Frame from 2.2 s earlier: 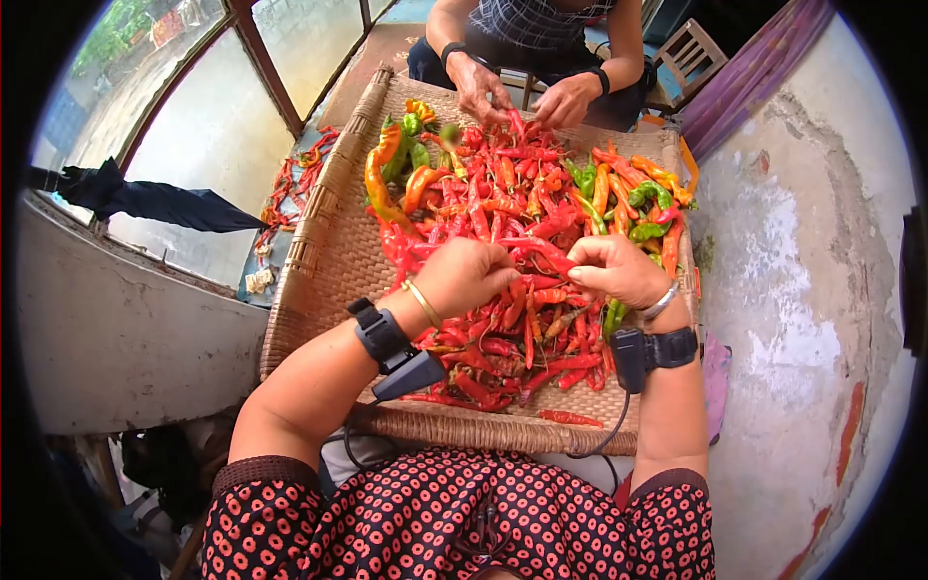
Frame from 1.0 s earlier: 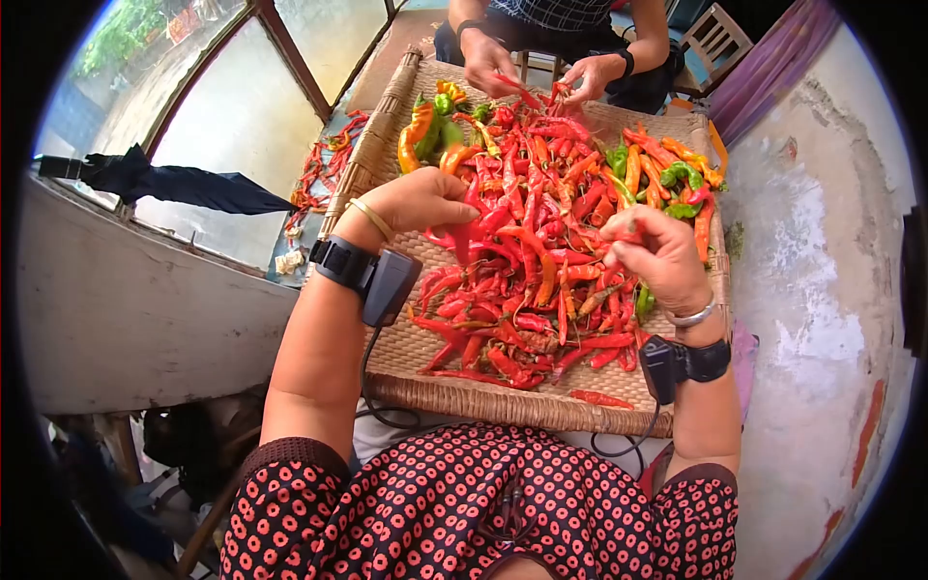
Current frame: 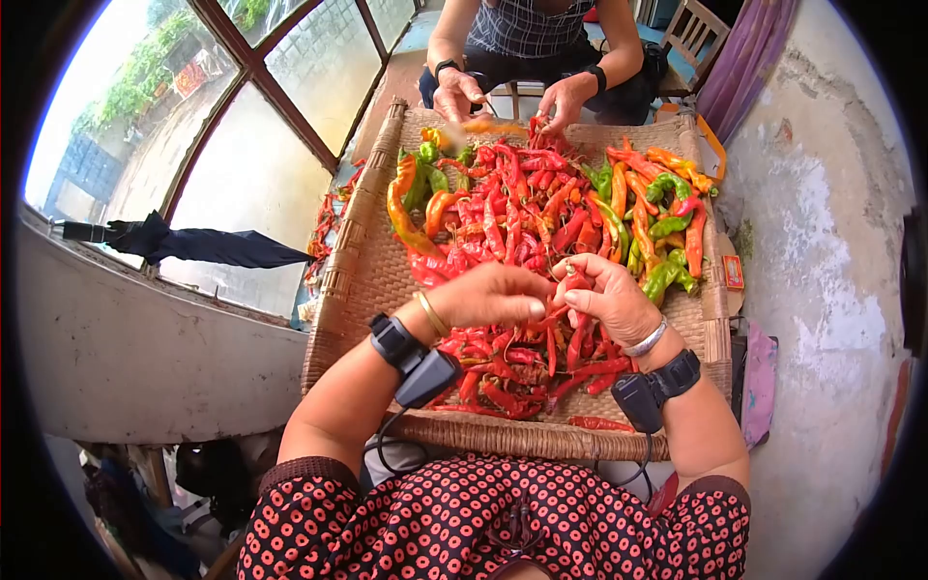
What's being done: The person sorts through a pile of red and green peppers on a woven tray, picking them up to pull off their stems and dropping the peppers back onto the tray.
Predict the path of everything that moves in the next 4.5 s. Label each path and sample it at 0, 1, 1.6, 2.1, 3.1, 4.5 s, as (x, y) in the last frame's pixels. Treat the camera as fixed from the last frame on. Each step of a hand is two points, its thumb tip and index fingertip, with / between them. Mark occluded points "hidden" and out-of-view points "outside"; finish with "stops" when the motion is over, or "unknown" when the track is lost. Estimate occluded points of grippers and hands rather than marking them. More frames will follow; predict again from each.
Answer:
yellow-orange chili pepper: hidden (419, 254) hidden hidden hidden (428, 206)
left hand: (541, 307)/(553, 298) (560, 325)/(560, 331) (466, 218)/(466, 206) (479, 287)/(469, 282) (440, 295)/(422, 298) (396, 217)/(395, 210)
right hand: (567, 297)/(555, 273) (582, 270)/(576, 249) (573, 282)/(565, 271) (552, 328)/(544, 302) (556, 331)/(551, 316) (552, 340)/(547, 325)

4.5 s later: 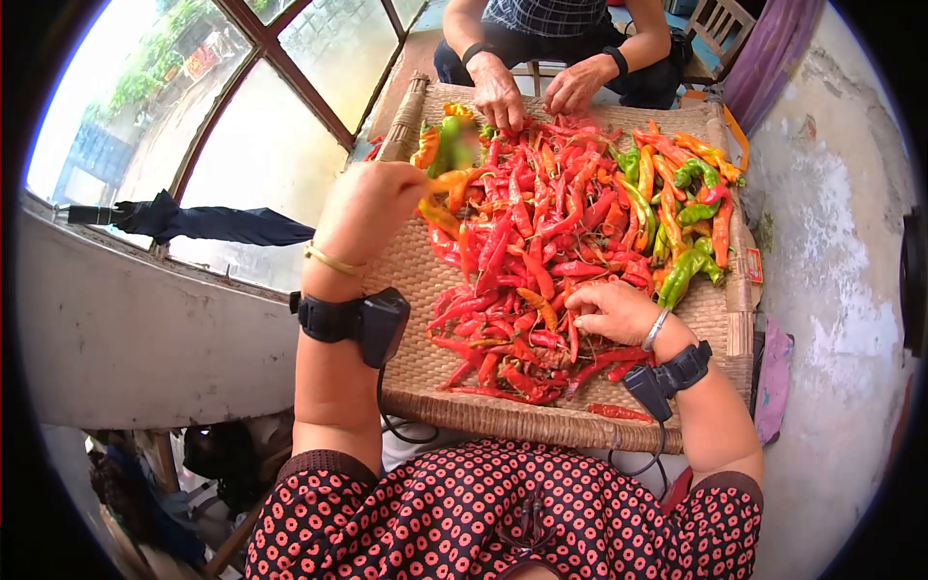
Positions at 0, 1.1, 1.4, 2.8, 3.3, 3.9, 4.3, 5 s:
yellow-orange chili pepper: (455, 180) (529, 147) hidden hidden hidden hidden hidden hidden
orange-red chili pepper: hidden (539, 241) (524, 143) hidden hidden hidden hidden hidden
slender red chili pepper: hidden hidden hidden hidden hidden (583, 275) (624, 237) hidden
left hand: (420, 191)/(419, 184) (514, 256)/(523, 246) (496, 168)/(506, 155) (532, 151)/(512, 140) (548, 304)/(545, 286) (553, 318)/(557, 298) (546, 310)/(548, 298) (552, 306)/(558, 299)
right hand: (578, 325)/(572, 309) (579, 326)/(573, 311) (578, 327)/(572, 310) (574, 332)/(568, 315) (592, 312)/(588, 298) (576, 289)/(575, 291) (635, 262)/(627, 275) (566, 292)/(558, 268)

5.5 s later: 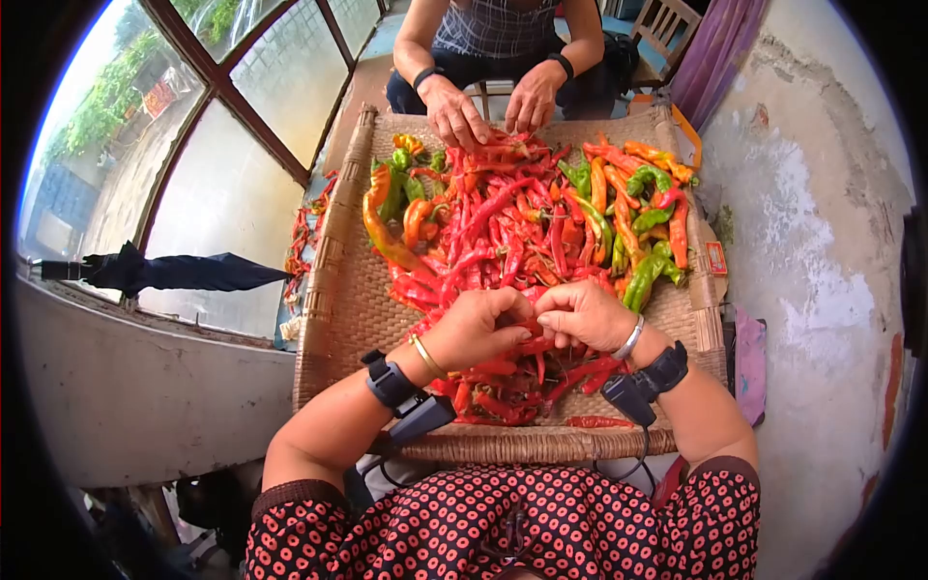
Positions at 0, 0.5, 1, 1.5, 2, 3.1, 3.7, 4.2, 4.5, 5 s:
red chili pepper: hidden hidden hidden (543, 295) (548, 208) hidden hidden hidden hidden hidden
red chili pepper: hidden hidden hidden hidden hidden (513, 278) (516, 229) hidden hidden hidden
red chili pepper: hidden hidden hidden hidden hidden hidden hidden (524, 345) (549, 299) hidden
left hand: (523, 332)/(525, 318) (506, 335)/(512, 317) (504, 347)/(508, 336) (509, 340)/(507, 330) (477, 310)/(474, 297) (490, 288)/(492, 287) (483, 292)/(477, 289) (487, 358)/(493, 347) (482, 313)/(494, 304) (480, 305)/(485, 302)
right hand: (540, 319)/(532, 320) (600, 253)/(592, 249) (555, 289)/(552, 269) (552, 292)/(549, 276) (575, 232)/(561, 210) (525, 263)/(516, 250) (555, 214)/(546, 202) (543, 357)/(543, 340) (549, 321)/(545, 324) (543, 320)/(535, 300)

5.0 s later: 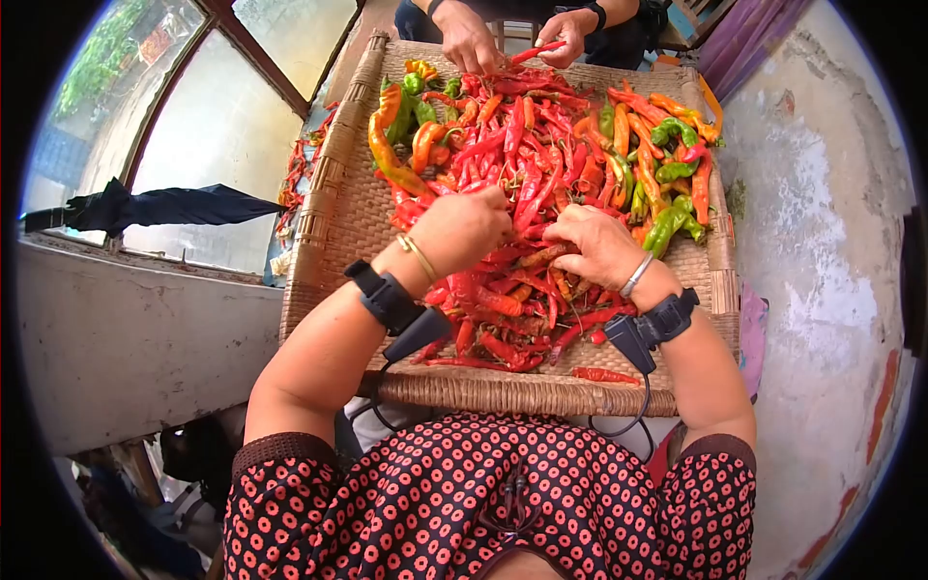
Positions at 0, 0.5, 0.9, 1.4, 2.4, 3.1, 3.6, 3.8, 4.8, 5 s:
brownish-orange chili pepper: (544, 257) (543, 251) (603, 135) hidden hidden hidden hidden hidden hidden hidden
plump red chili pepper: hidden hidden hidden hidden (508, 297) (508, 297) (529, 295) (531, 223) hidden hidden
left hand: (494, 236)/(500, 233) (525, 238)/(536, 220) (524, 268)/(525, 250) (522, 250)/(534, 239) (515, 186)/(523, 185) (486, 293)/(499, 269) (503, 304)/(500, 286) (510, 250)/(499, 254) (525, 236)/(515, 211) (537, 232)/(518, 218)
right hand: (561, 258)/(554, 235) (564, 256)/(555, 254) (621, 170)/(606, 154) (565, 260)/(566, 242) (589, 230)/(585, 210) (554, 314)/(539, 293) (559, 307)/(547, 288) (562, 300)/(558, 292) (585, 256)/(571, 231) (572, 276)/(560, 250)

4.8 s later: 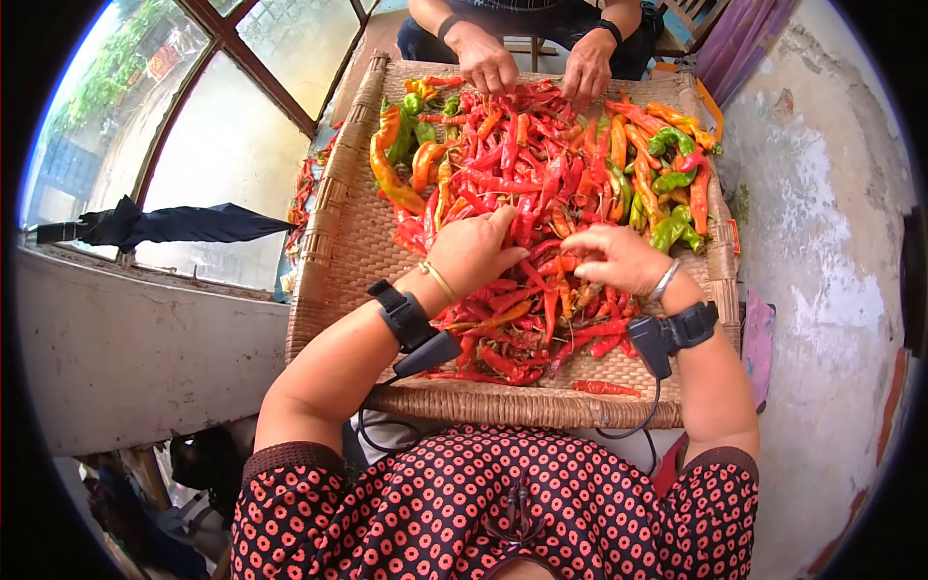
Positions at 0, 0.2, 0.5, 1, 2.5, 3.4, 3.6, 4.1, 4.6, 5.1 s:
red chili pepper: hidden (527, 234) (532, 191) (541, 121) hidden hidden hidden hidden hidden hidden
long orange-red chili pepper: hidden hidden hidden hidden hidden hidden hidden (602, 189) (590, 149) hidden
left hand: (520, 253)/(511, 228) (533, 248)/(515, 235) (524, 203)/(523, 215) (527, 128)/(527, 144) (498, 130)/(495, 140) (497, 289)/(501, 269) (479, 278)/(484, 265) (468, 287)/(467, 277) (474, 298)/(473, 287) (498, 272)/(495, 263)
right hand: (580, 271)/(566, 246) (568, 291)/(556, 266) (565, 291)/(574, 280) (596, 286)/(602, 276) (643, 182)/(626, 176) (563, 292)/(557, 289) (560, 292)/(561, 288) (604, 195)/(602, 200) (596, 150)/(590, 152) (532, 259)/(527, 252)

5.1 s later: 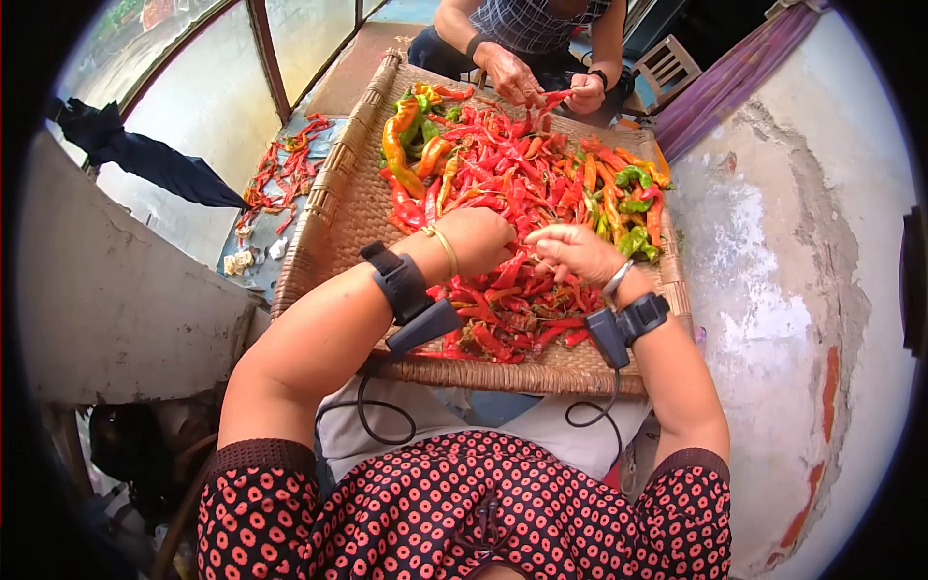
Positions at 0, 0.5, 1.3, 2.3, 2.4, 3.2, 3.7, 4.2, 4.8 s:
red chili pepper: hidden hidden (526, 256) (536, 208) (524, 197) hidden hidden hidden hidden
left hand: (504, 254)/(498, 248) (525, 269)/(518, 261) (519, 269)/(504, 266) (527, 220)/(524, 225) (522, 190)/(516, 194) (506, 225)/(528, 198) (518, 229)/(526, 221) (546, 246)/(539, 239) (487, 243)/(487, 233)
right hand: (538, 245)/(526, 242) (535, 271)/(542, 281) (586, 254)/(592, 247) (560, 273)/(553, 263) (557, 277)/(550, 265) (569, 209)/(554, 213) (534, 247)/(526, 234) (560, 238)/(556, 236) (619, 191)/(610, 178)

